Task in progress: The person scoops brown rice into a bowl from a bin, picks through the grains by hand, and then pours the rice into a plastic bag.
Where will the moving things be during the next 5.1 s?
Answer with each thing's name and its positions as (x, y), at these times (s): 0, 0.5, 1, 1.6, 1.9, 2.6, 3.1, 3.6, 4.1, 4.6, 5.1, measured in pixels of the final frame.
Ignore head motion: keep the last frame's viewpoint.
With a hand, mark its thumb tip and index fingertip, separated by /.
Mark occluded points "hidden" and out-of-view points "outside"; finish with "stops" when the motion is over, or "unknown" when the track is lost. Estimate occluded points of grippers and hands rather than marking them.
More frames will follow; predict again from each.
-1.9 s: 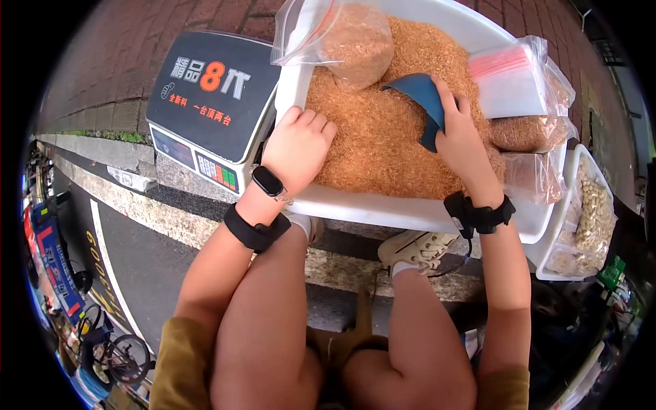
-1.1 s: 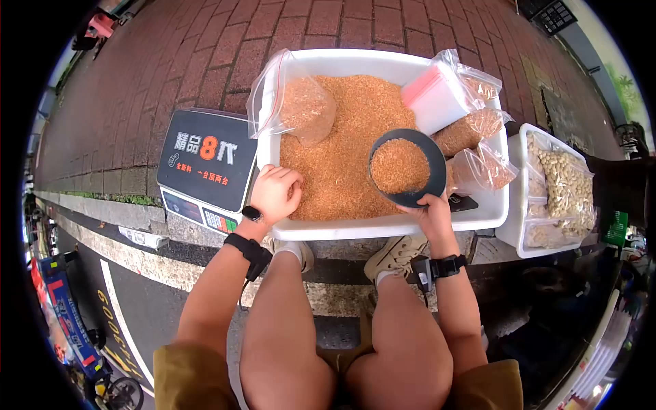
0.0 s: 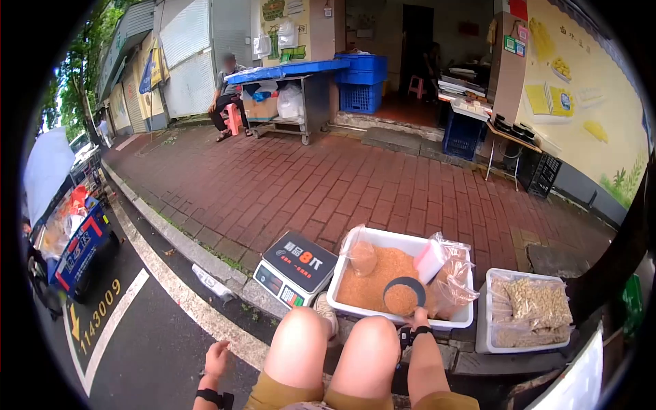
dark teal bowl: (404, 296) (410, 294) (406, 298) (408, 292) (392, 285) (390, 282) (393, 264) (387, 263) stops
left hand: (225, 349)/(226, 341) (275, 404)/(289, 407) (425, 334)/(444, 343) (341, 272)/(349, 266) (368, 238)/(378, 237) (389, 236)/(391, 236) (381, 247)/(381, 243) (375, 266)/(370, 260) (374, 267)/(370, 259) (368, 271)/(371, 262) (368, 272)/(370, 263)
right hand: (414, 305)/(411, 302) (421, 301)/(417, 302) (420, 303)/(423, 305) (414, 304)/(420, 294) (398, 294)/(400, 287) (397, 292)/(399, 286) (397, 275)/(397, 269) stops

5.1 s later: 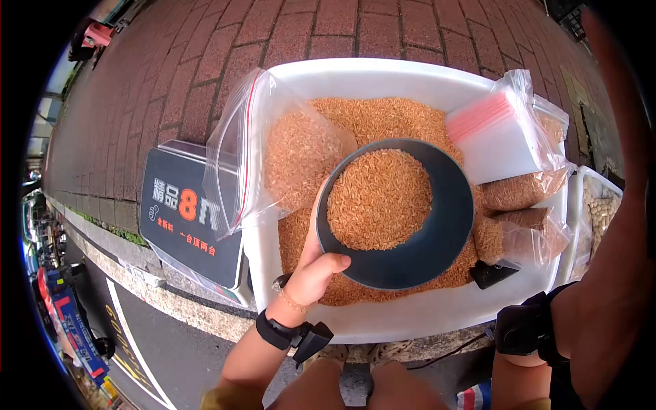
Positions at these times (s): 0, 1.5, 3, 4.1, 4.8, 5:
left hand: (341, 258)/(340, 198) (353, 248)/(343, 177) (354, 265)/(337, 187) (357, 266)/(338, 184) stops

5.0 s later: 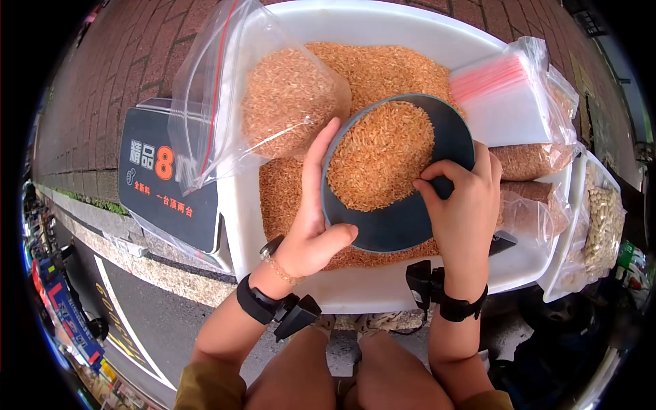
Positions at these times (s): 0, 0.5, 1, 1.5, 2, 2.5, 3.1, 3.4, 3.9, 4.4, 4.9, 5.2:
dark teal bowl: (398, 172) (381, 158) (379, 156) (383, 159) (391, 167) (388, 165) (395, 167) (393, 166) (393, 169) (388, 184) (402, 170) (398, 168)
left hand: (354, 228)/(332, 126) (338, 221)/(310, 136) (334, 219)/(308, 133) (328, 221)/(311, 138) (331, 223)/(320, 138) (335, 221)/(322, 133) (346, 209)/(329, 129) (343, 213)/(322, 126) (340, 220)/(319, 130) (349, 213)/(341, 148) (347, 217)/(335, 142) (348, 217)/(330, 129)
right hand: (432, 182)/(439, 176) (452, 178)/(452, 167) (513, 194)/(496, 200) (490, 170)/(481, 177) (475, 171)/(457, 151) (488, 178)/(459, 159) (449, 175)/(463, 139) (450, 177)/(464, 142) (449, 184)/(469, 145) (433, 203)/(440, 171) (457, 192)/(469, 155) (454, 187)/(463, 152)

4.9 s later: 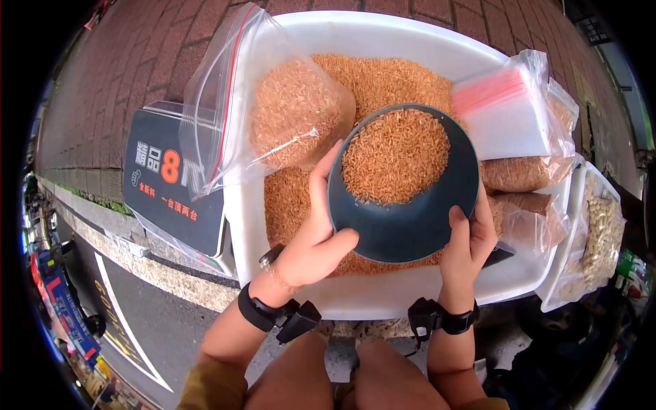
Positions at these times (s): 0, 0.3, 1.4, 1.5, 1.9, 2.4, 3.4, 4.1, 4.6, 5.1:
left hand: (349, 226)/(339, 154) (350, 227)/(335, 142) (372, 239)/(334, 138) (370, 237)/(335, 137) (359, 235)/(330, 140) (349, 238)/(332, 144) (352, 228)/(340, 143) (354, 232)/(334, 148) (371, 242)/(337, 138) (363, 241)/(336, 138)
right hand: (456, 204)/(468, 168) (453, 199)/(462, 165) (455, 213)/(465, 165) (455, 213)/(467, 165) (463, 218)/(470, 165) (451, 202)/(450, 171) (458, 208)/(454, 194) (446, 205)/(447, 185) (450, 208)/(449, 191) (447, 213)/(449, 187)

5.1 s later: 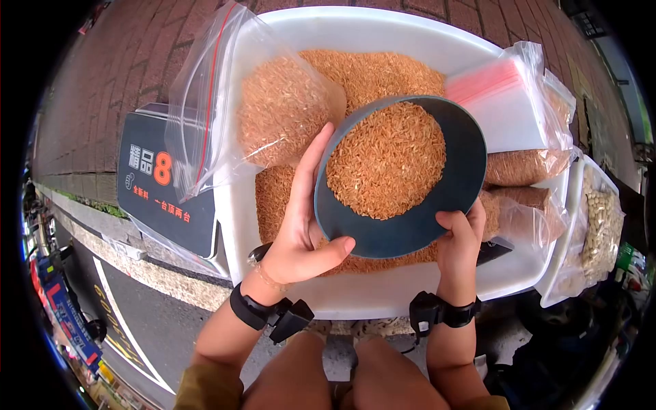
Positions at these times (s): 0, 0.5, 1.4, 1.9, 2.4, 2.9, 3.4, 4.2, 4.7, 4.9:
dark teal bowl: (400, 176) (397, 173) (403, 174) (393, 168) (390, 169) (384, 167) (390, 175) (387, 173) stops
left hand: (353, 240)/(324, 134) (352, 236)/(322, 137) (365, 239)/(324, 133) (344, 225)/(320, 137) (335, 230)/(317, 151) (329, 233)/(310, 150) (341, 231)/(321, 141) unknown
right hand: (441, 209)/(443, 182) (441, 211)/(447, 168) (440, 210)/(445, 175) (435, 201)/(447, 162) (446, 196)/(456, 156) (486, 190)/(475, 178) (438, 170)/(438, 163) (420, 156)/(424, 153) (420, 175)/(427, 165) (421, 213)/(433, 192)

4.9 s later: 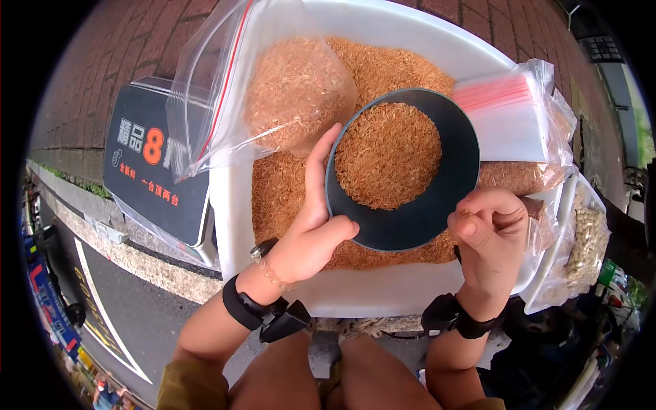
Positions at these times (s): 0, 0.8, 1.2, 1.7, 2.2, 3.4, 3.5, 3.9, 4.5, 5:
dark teal bowl: (403, 169) (397, 163) (395, 162) (396, 163) (410, 188) (407, 182) (405, 179) (402, 179) (403, 183) hidden
left hand: (350, 224)/(333, 126) (338, 216)/(332, 138) (340, 218)/(333, 139) (339, 218)/(325, 134) (357, 230)/(354, 135) (355, 229)/(350, 138) stops
right hand: (442, 214)/(454, 194) (488, 261)/(479, 256) (484, 254)/(480, 249) (489, 207)/(487, 210) (439, 190)/(447, 176) (475, 186)/(483, 178) (469, 197)/(479, 186) (429, 225)/(420, 212) (404, 219)/(390, 214) (399, 233)/(391, 227)

